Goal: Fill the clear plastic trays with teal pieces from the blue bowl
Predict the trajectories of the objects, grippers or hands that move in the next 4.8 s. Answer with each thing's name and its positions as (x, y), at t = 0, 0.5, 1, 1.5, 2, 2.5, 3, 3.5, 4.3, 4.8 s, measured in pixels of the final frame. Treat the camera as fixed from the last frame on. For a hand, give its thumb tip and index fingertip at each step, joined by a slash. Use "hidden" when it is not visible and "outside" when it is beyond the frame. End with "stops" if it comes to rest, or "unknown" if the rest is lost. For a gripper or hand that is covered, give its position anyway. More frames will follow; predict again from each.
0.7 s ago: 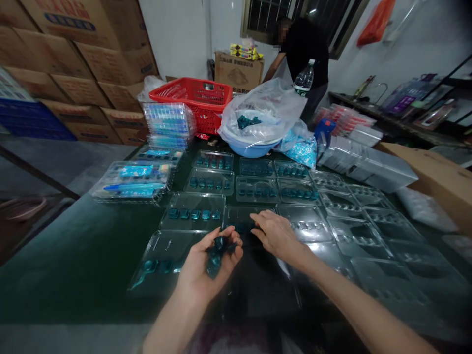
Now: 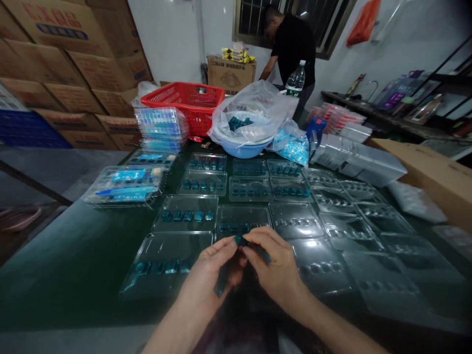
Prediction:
small teal plastic piece: (240, 240) (244, 244) (247, 251) (248, 257) (253, 258) (263, 228) (253, 227) stops
handful of teal pieces: (223, 277) (221, 258) (226, 257) (227, 272) (228, 289) (225, 271) (219, 254) (227, 243) (226, 260) (226, 263)
left hand: (237, 243)/(241, 242) (240, 248)/(241, 240) (244, 254)/(246, 248) (246, 258)/(247, 261) (245, 255)/(244, 267) (239, 247)/(245, 248) (225, 231)/(233, 233) (228, 227)/(236, 228) (245, 254)/(245, 255) (245, 259)/(247, 270)
right hand: (252, 245)/(244, 242) (250, 253)/(242, 244) (248, 263)/(254, 263) (256, 253)/(255, 259) (265, 260)/(260, 252) (266, 233)/(261, 228) (259, 227)/(255, 227) (235, 274)/(229, 271) (254, 245)/(254, 256) (251, 262)/(243, 257)

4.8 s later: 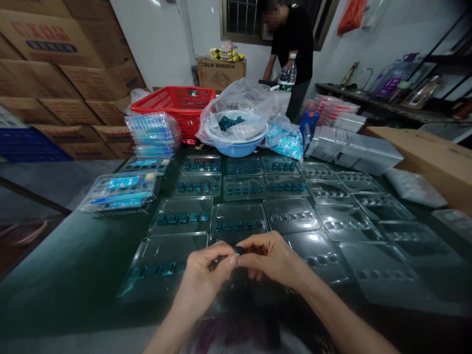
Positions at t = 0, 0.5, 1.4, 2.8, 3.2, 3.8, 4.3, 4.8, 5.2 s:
small teal plastic piece: (239, 251) (241, 254) (235, 253) (256, 250) (260, 223) stops
handful of teal pieces: (217, 263) (223, 268) (224, 259) (234, 276) (211, 249) (207, 245) hidden hidden hidden
left hand: (236, 257)/(238, 268) (239, 260)/(242, 270) (233, 257)/(242, 250) (243, 249)/(249, 254) (212, 237)/(221, 230) (206, 235)/(215, 229) (237, 251)/(241, 247) (234, 244)/(231, 236) (234, 243)/(234, 237)
right hand: (241, 259)/(234, 256) (250, 257)/(243, 267) (244, 261)/(239, 266) (265, 254)/(260, 246) (265, 223)/(258, 218) (259, 224)/(258, 227) (259, 222)/(257, 220) stops

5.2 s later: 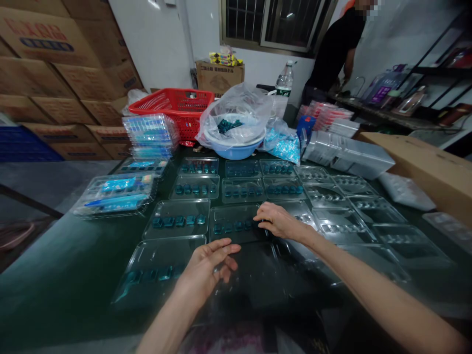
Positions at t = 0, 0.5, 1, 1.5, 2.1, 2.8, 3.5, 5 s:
small teal plastic piece: hidden hidden hidden (226, 264) (229, 264) (232, 265) (233, 278) (227, 291)
handful of teal pieces: hidden (217, 261) (220, 281) hidden hidden hidden hidden (169, 281)
left hand: (233, 246)/(233, 240) (220, 245)/(230, 238) (221, 261)/(232, 251) (222, 269)/(229, 255) (218, 252)/(222, 259) (227, 275)/(230, 265) (226, 276)/(225, 285) (185, 270)/(192, 266)
right hand: (259, 224)/(254, 222) (253, 235)/(247, 222) (236, 271)/(229, 270) (231, 267)/(231, 268) (240, 261)/(243, 259) (239, 264)/(232, 261) (241, 267)/(238, 272) (227, 294)/(224, 290)

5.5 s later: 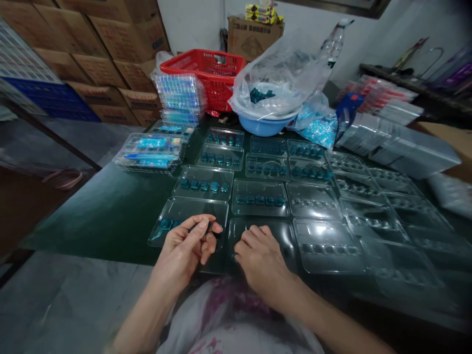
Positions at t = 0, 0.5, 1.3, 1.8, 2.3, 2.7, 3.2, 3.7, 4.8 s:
small teal plastic piece: (237, 256) hidden hidden hidden hidden (235, 243) stops
small teal plastic piece: hidden hidden hidden hidden (254, 250) (280, 278) (262, 247) (262, 247) (271, 236)
small teal plastic piece: hidden hidden hidden (241, 238) (243, 240) (187, 206) (246, 262) (250, 258) (228, 218)
handful of teal pieces: (209, 229) (225, 231) hidden hidden hidden hidden hidden hidden hidden
left hand: (210, 223)/(216, 219) (223, 224)/(235, 221) (243, 231)/(251, 256) (240, 237)/(246, 232) (245, 238)/(248, 237) (204, 212)/(207, 207) (250, 259)/(257, 261) (254, 253)/(258, 248) (233, 222)/(235, 212)
right hand: (241, 252)/(240, 259) (238, 237)/(229, 230) (249, 243)/(251, 252) (256, 244)/(255, 250) (256, 249)/(257, 256) (279, 279)/(288, 285) (268, 244)/(264, 253) (266, 245)/(264, 252) (276, 241)/(268, 234)

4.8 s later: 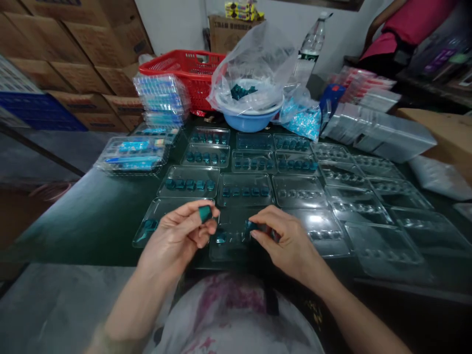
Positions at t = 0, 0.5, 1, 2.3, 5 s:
small teal plastic piece: (250, 227) (231, 238) hidden (229, 239) (229, 239)
small teal plastic piece: (205, 212) (200, 225) (223, 241) (243, 238) hidden
left hand: (210, 216)/(213, 207) (201, 225)/(201, 219) (223, 236)/(222, 233) (201, 222)/(204, 215) (227, 36)/(233, 41)
right hand: (256, 232)/(247, 225) (240, 240)/(236, 243) (231, 247)/(217, 233) (244, 237)/(250, 240) (293, 174)/(285, 173)

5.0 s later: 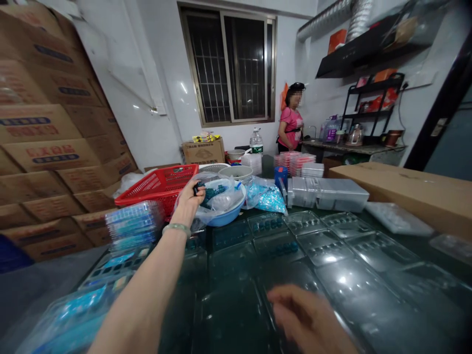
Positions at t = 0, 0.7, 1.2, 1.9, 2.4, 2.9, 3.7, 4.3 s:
small teal plastic piece: hidden hidden outside outside outside (297, 296) outside outside
handful of teal pieces: (198, 188) (165, 343) outside outside outside outside outside outside
left hand: (195, 176)/(200, 175) (172, 312)/(174, 304) outside/(196, 352) outside outside outside outside outside
right hand: (275, 307)/(268, 303) (204, 340)/(207, 343) outside outside outside (297, 311)/(315, 328) outside outside

